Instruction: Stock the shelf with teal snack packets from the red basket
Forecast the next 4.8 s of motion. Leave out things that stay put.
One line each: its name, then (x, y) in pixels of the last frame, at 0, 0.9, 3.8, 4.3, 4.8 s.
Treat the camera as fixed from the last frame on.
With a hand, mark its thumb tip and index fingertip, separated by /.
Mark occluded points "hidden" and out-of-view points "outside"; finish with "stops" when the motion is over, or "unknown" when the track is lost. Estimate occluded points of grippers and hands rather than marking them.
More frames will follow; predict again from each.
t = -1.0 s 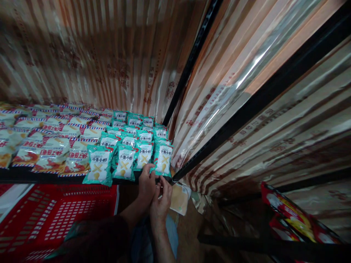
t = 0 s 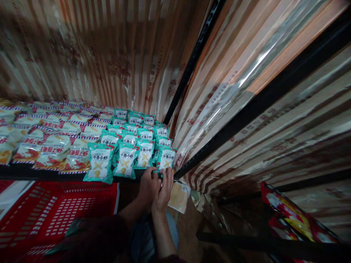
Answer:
teal snack packet: hidden hidden (88, 217) (81, 224) (86, 229)
left hand: (155, 173)/(158, 171) (158, 175)/(160, 172) (82, 209)/(82, 209) (68, 211)/(70, 220) (69, 229)/(70, 232)
right hand: (160, 182)/(163, 170) (161, 177)/(163, 166) (96, 210)/(96, 205) (87, 218)/(93, 212) (100, 204)/(101, 207)

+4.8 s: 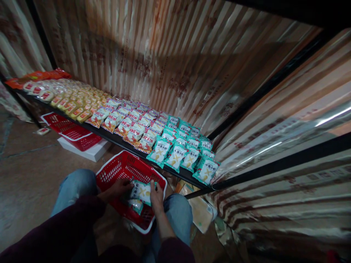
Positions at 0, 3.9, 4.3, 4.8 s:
left hand: (135, 186)/(131, 189) (142, 196)/(139, 200) (143, 200)/(138, 195) (144, 202)/(140, 197)
right hand: (154, 180)/(149, 183) (141, 187)/(140, 186) (152, 181)/(147, 181) (155, 180)/(149, 183)

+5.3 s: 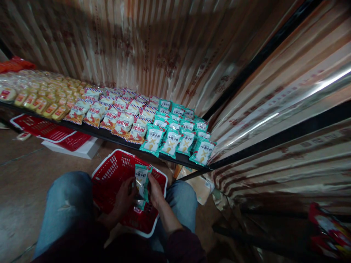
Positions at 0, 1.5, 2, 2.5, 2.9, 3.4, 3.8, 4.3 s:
teal snack packet: (142, 182) (134, 185) (139, 182) (140, 188) (146, 181) (170, 175) (183, 171) (189, 170)
right hand: (149, 172)/(144, 173) (142, 183)/(139, 177) (136, 186)/(139, 175) (139, 191)/(140, 179) (150, 183)/(150, 173) (173, 177)/(179, 167) (189, 178)/(190, 170) (194, 175)/(197, 170)

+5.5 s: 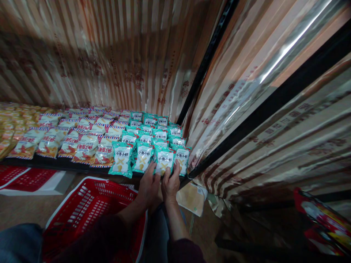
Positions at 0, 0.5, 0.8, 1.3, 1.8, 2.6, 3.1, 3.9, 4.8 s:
left hand: (157, 173)/(156, 164) (163, 171)/(157, 159) (164, 167)/(154, 156) (163, 167)/(156, 156) (162, 166)/(155, 155) (161, 169)/(155, 158) (159, 167)/(156, 157) (161, 177)/(162, 163) (161, 172)/(165, 162)
right hand: (169, 168)/(176, 161) (168, 167)/(174, 160) (165, 167)/(172, 158) (166, 167)/(173, 158) (165, 168)/(171, 158) (163, 169)/(168, 158) (161, 168)/(167, 158) (160, 168)/(167, 158) (174, 171)/(183, 161)

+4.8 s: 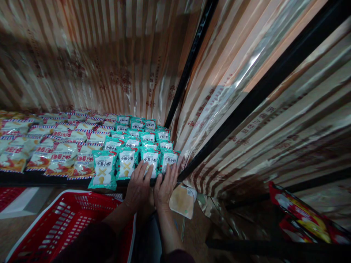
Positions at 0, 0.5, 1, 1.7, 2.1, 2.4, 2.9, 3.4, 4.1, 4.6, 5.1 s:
left hand: (149, 178)/(153, 167) (150, 177)/(154, 166) (151, 177)/(156, 165) (153, 174)/(158, 163) (153, 173)/(158, 162) (153, 172)/(158, 162) (153, 172)/(158, 162) (153, 175)/(157, 163) (133, 180)/(132, 167) (132, 176)/(131, 165) (130, 172)/(122, 159)
right hand: (162, 175)/(170, 165) (164, 167)/(170, 157) (165, 162)/(171, 152) (166, 162)/(170, 153) (165, 162)/(170, 153) (166, 162)/(170, 153) (165, 162)/(171, 152) (165, 165)/(170, 154) (134, 176)/(137, 161) (133, 168)/(139, 156) (134, 166)/(140, 154)

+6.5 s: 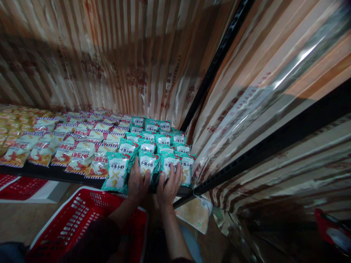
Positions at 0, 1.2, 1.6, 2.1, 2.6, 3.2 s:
left hand: (147, 170)/(137, 158) (147, 167)/(135, 156) (148, 168)/(135, 157) (149, 172)/(136, 159) (149, 180)/(146, 167) (150, 180)/(145, 166)

